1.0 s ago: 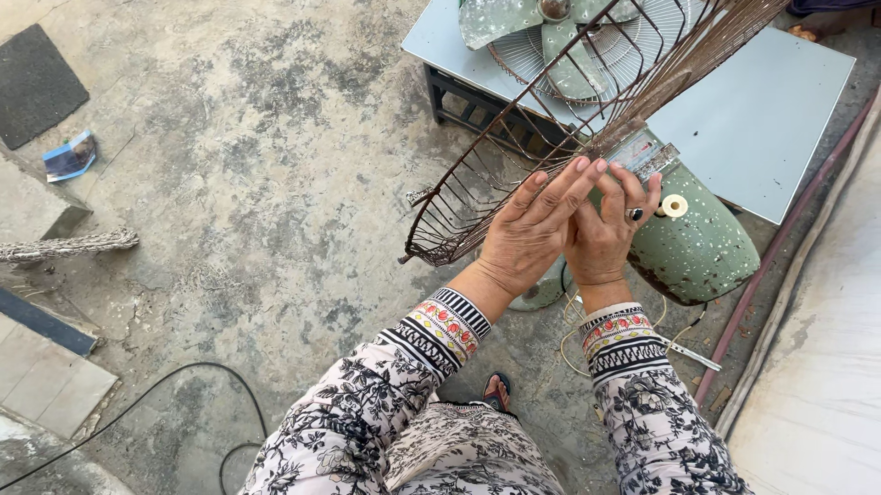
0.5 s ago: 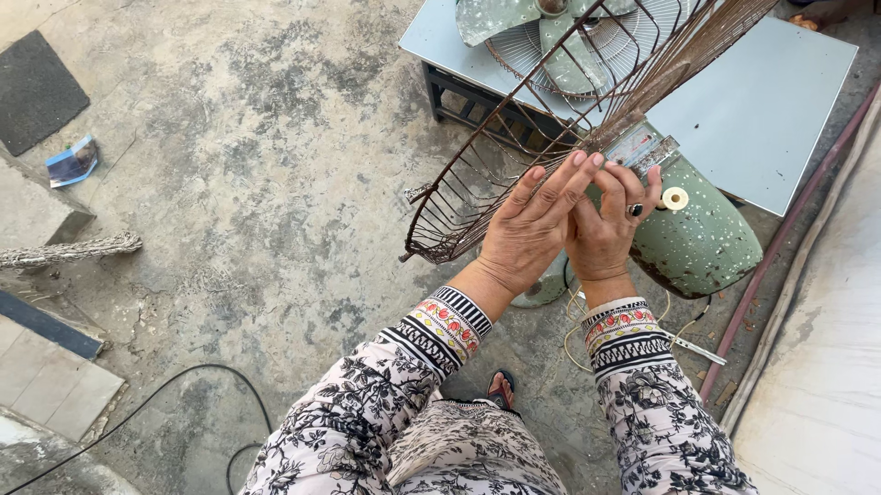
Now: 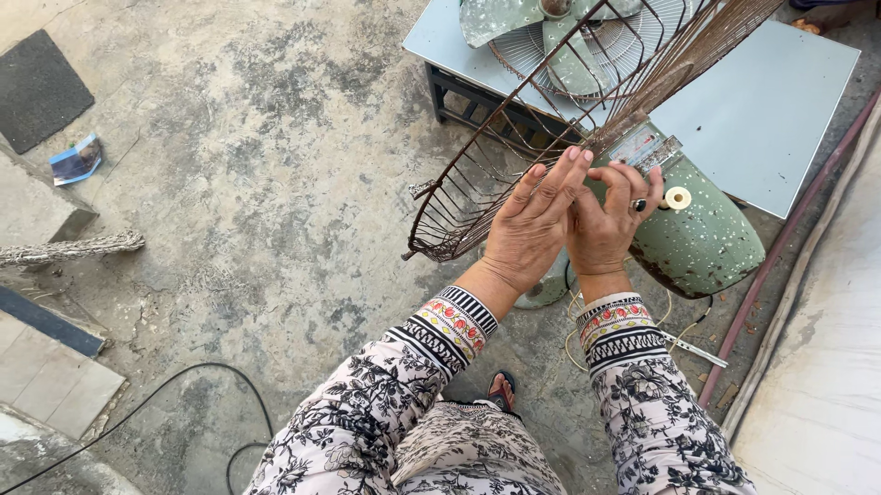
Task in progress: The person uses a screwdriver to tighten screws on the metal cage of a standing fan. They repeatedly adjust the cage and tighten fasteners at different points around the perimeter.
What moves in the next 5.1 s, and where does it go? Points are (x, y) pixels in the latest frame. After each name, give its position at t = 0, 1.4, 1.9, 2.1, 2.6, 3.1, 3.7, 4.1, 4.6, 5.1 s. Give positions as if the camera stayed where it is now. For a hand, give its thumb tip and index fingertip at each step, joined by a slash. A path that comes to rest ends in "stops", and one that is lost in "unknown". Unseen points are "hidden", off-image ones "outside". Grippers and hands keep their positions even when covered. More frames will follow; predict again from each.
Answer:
left hand: (564, 209)/(572, 167) (578, 208)/(595, 181) (559, 224)/(577, 191) (558, 222)/(575, 195) (557, 222)/(567, 196) (557, 221)/(567, 192) (559, 218)/(566, 199) (557, 217)/(565, 193) (561, 215)/(564, 196) (560, 212)/(567, 182)
right hand: (564, 184)/(571, 184) (583, 163)/(590, 162) (574, 199)/(588, 191) (574, 198)/(581, 191) (569, 184)/(574, 188) (569, 183)/(576, 189) stops

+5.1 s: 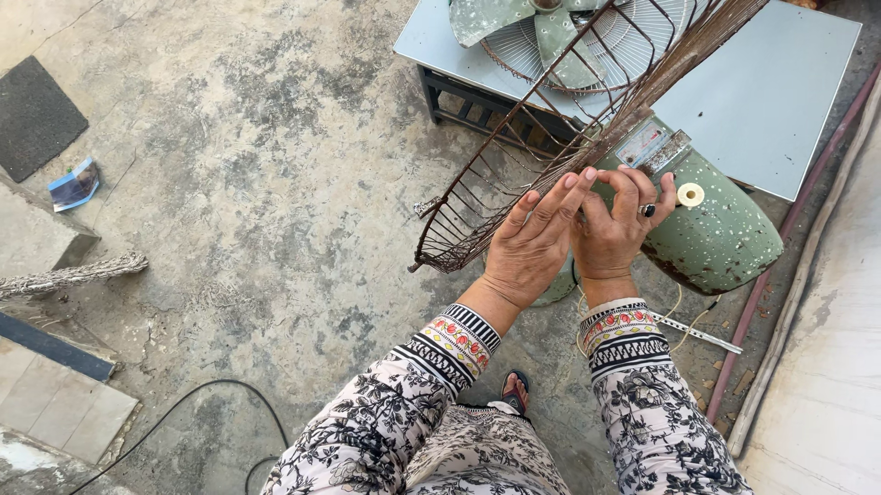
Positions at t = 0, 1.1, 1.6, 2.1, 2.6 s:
right hand: (569, 183)/(579, 193) (567, 189)/(574, 191) (560, 189)/(567, 184) stops

